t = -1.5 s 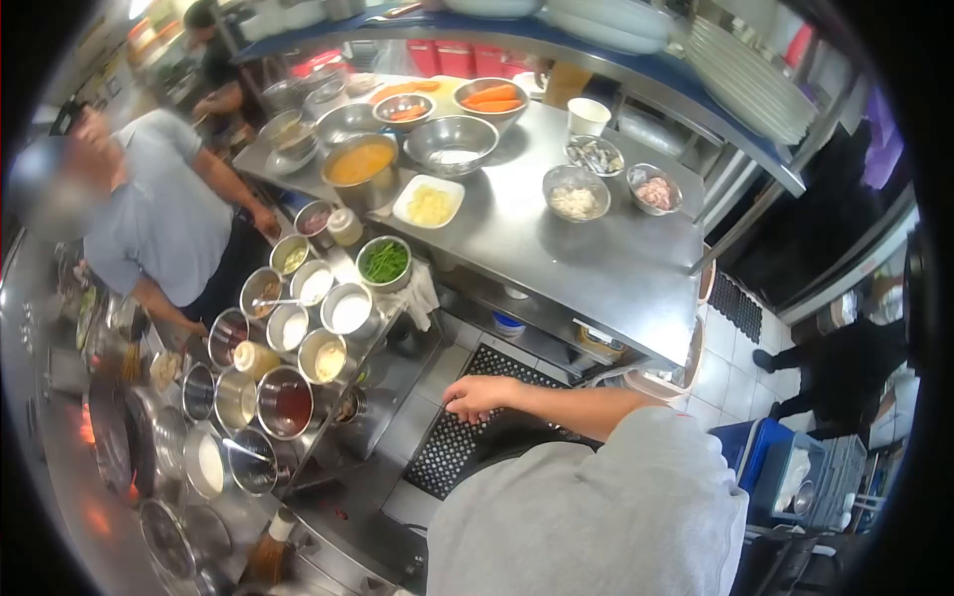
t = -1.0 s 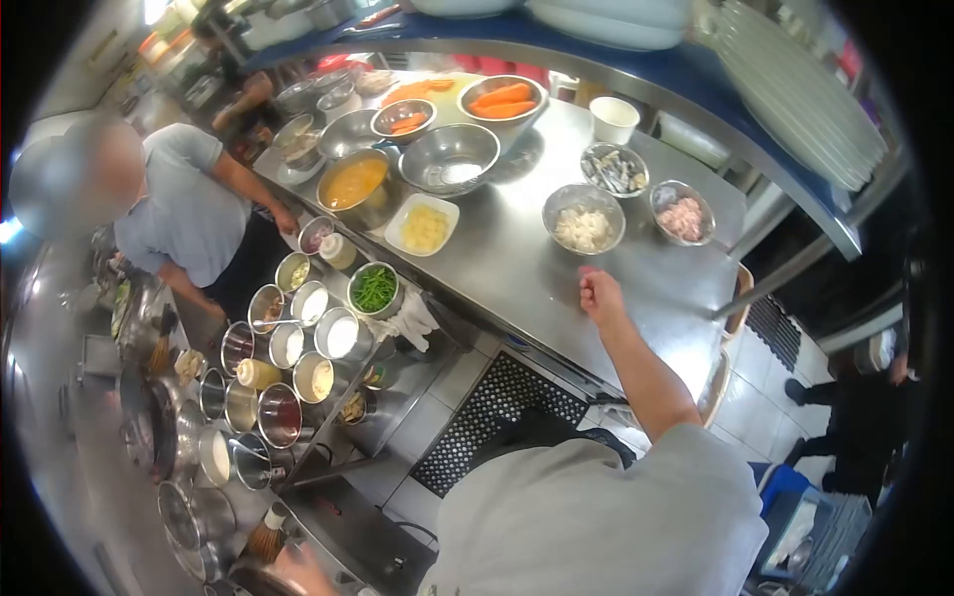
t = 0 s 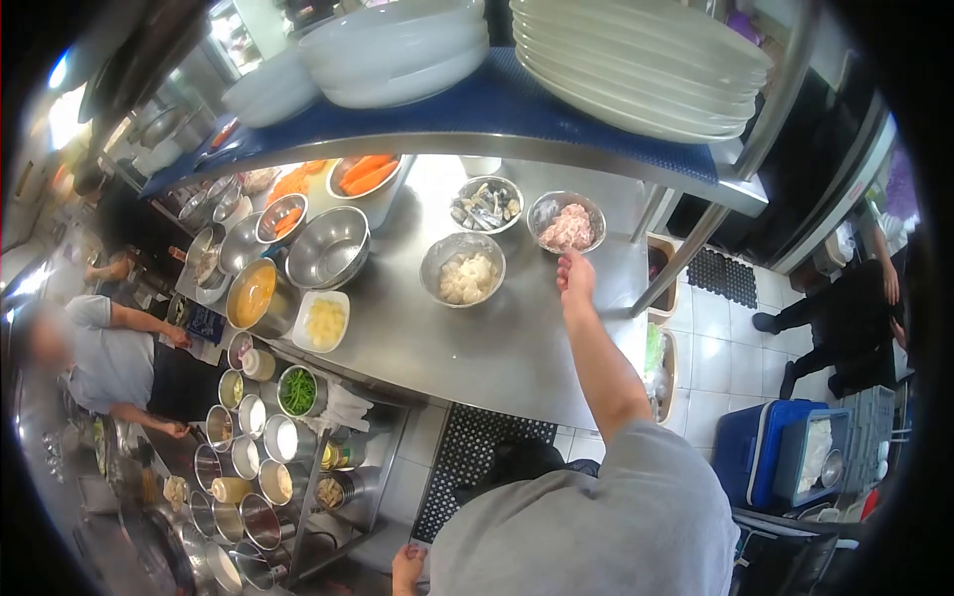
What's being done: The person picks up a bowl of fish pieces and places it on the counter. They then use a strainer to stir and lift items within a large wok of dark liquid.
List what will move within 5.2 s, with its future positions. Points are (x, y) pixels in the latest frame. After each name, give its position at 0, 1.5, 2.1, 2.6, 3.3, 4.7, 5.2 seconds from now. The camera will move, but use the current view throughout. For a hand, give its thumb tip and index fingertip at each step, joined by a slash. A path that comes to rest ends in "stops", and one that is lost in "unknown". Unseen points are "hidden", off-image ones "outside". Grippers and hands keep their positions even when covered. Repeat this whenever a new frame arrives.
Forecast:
steel bowl of fish pieces: (486, 206) (324, 567) outside stops
left hand: (424, 549)/(416, 546) outside outside outside unknown
right hand: (565, 250)/(563, 251) (339, 540)/(336, 539) outside (323, 592)/(334, 584) outside outside outside

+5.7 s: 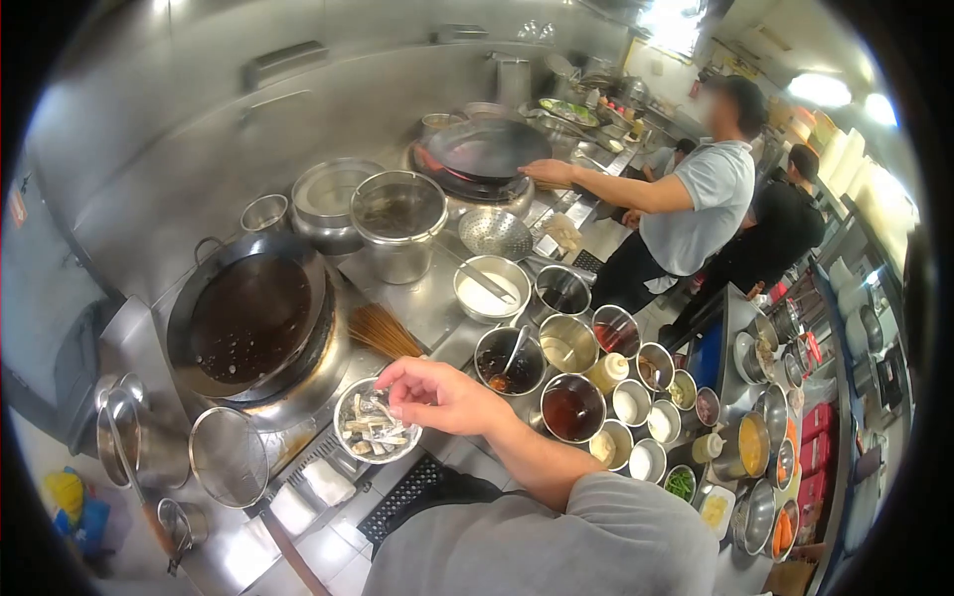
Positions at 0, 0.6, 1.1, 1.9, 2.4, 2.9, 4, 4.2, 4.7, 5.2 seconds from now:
steel bowl of fish pieces: (376, 420) (376, 420) (376, 420) (364, 419) (307, 527) (225, 467) (223, 458) stops
wire-handled mesh strainer: (398, 207) (398, 207) (398, 207) (398, 207) (398, 207) (398, 207) (398, 207) (398, 207) (342, 197) (253, 348)
right hand: (391, 412)/(377, 390) (402, 409)/(389, 386) (457, 414)/(449, 396) (459, 397)/(452, 390) (393, 423)/(385, 416) (443, 462)/(435, 465) (397, 394)/(343, 426) (463, 334)/(409, 358) (410, 303)/(401, 285) (411, 334)/(377, 318)

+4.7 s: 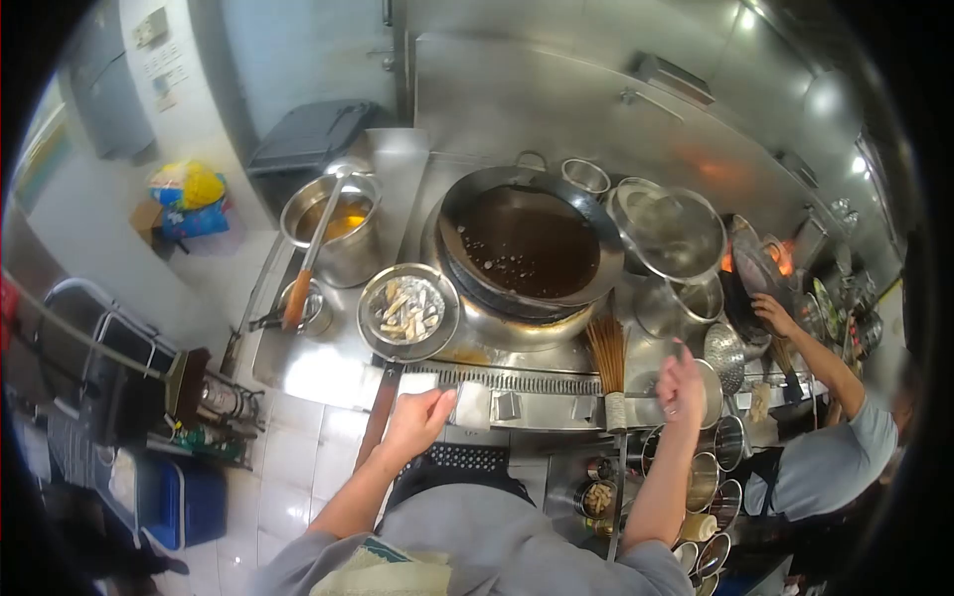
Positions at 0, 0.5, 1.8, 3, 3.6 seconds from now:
wire-handled mesh strainer: (677, 234) (530, 268) (524, 204) (566, 283) (565, 241)
left hand: (451, 398)/(447, 407) (424, 380)/(417, 393) (468, 408)/(462, 409) (504, 419)/(495, 417) (487, 421)/(478, 419)
right hand: (675, 359)/(676, 339) (687, 385)/(676, 354) (624, 306)/(616, 281) (693, 389)/(682, 363) (666, 344)/(655, 312)

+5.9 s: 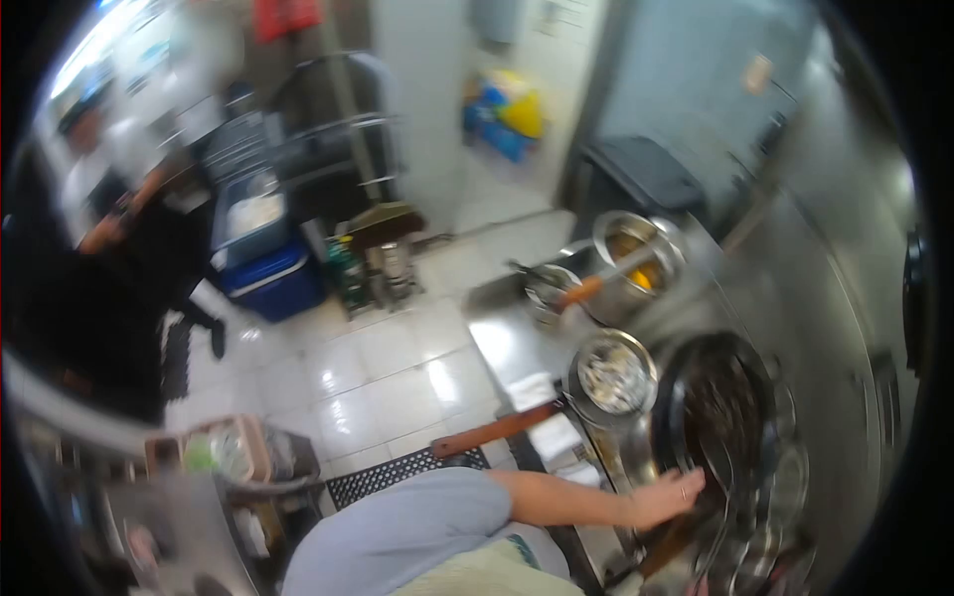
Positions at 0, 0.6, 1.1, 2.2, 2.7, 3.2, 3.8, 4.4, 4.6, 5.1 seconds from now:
wire-handled mesh strainer: (718, 466) (756, 424) (753, 416) (736, 482) (748, 449) (756, 407) (725, 447) (730, 485) (732, 480) (747, 437)
left hand: (672, 510)/(688, 497) (657, 506)/(669, 503) (654, 507)/(668, 503) stops
right hand: (691, 584)/(702, 579) (712, 524)/(723, 518) (706, 514)/(716, 508) outside/(694, 590) (699, 551)/(713, 542) (716, 512)/(727, 504) (671, 561)/(686, 552) outside outside/(692, 589) (696, 541)/(709, 532)

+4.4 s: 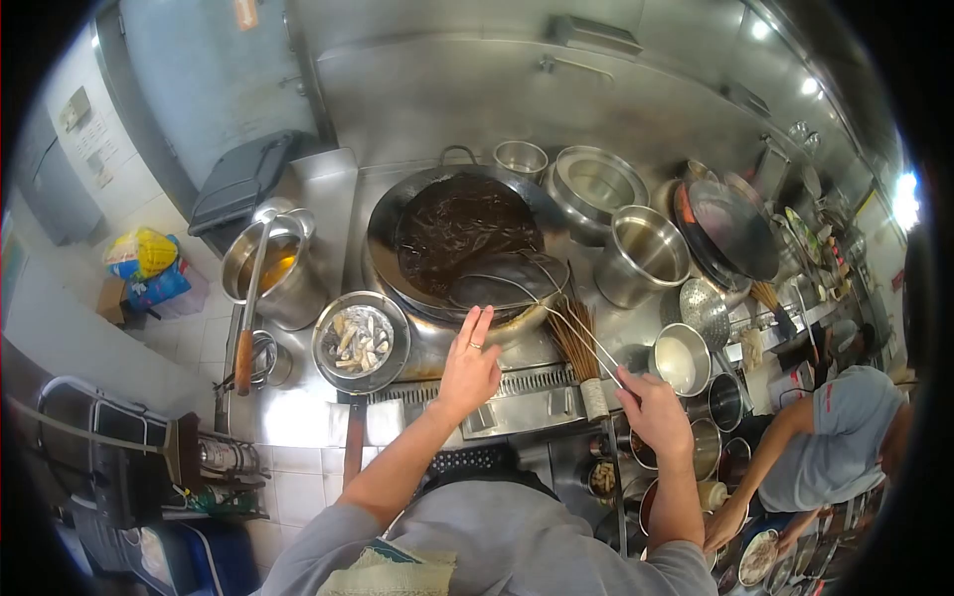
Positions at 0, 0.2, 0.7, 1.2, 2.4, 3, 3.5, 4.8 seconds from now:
wire-handled mesh strainer: (510, 282) (509, 274) (482, 231) (458, 218) (516, 270) (482, 217) (461, 238) (513, 237)
right hand: (619, 394)/(621, 372) (616, 378)/(617, 358) (567, 327)/(567, 308) (546, 310)/(547, 295) (625, 370)/(623, 348) (563, 310)/(564, 293) (545, 338)/(547, 319) (598, 329)/(599, 306)

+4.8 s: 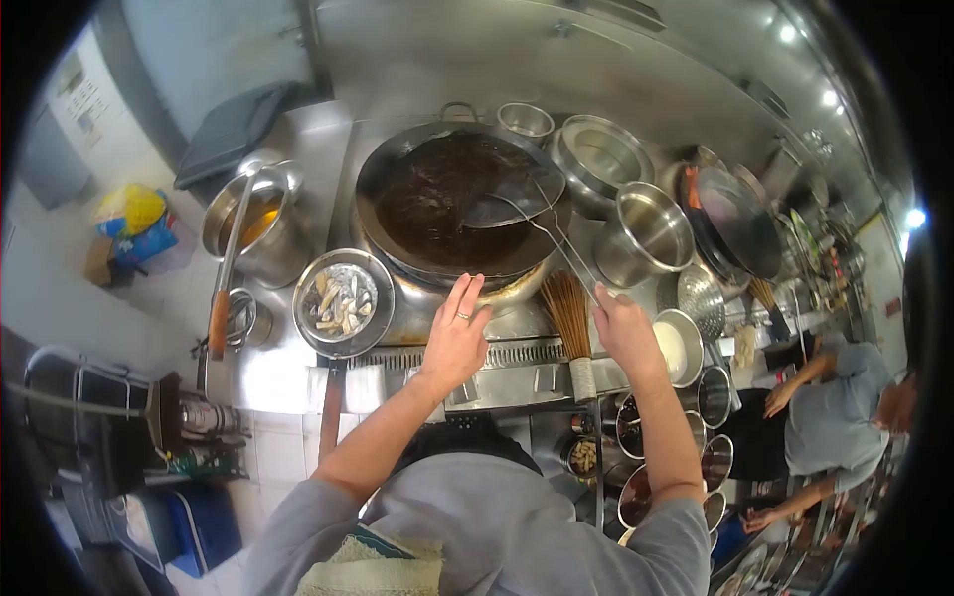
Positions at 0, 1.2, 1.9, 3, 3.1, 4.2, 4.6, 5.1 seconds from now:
wire-handled mesh strainer: (513, 201) (474, 239) (522, 210) (463, 205) (464, 220) (483, 199) (461, 158) (463, 203)
left hand: (477, 336)/(488, 314) (474, 340)/(477, 333) stops
right hand: (596, 309)/(599, 284) (598, 351)/(597, 328) (632, 316)/(632, 291) (556, 320)/(557, 298) (567, 337)/(568, 313) (574, 310)/(576, 289) (553, 257)/(555, 241) (554, 315)/(556, 294)

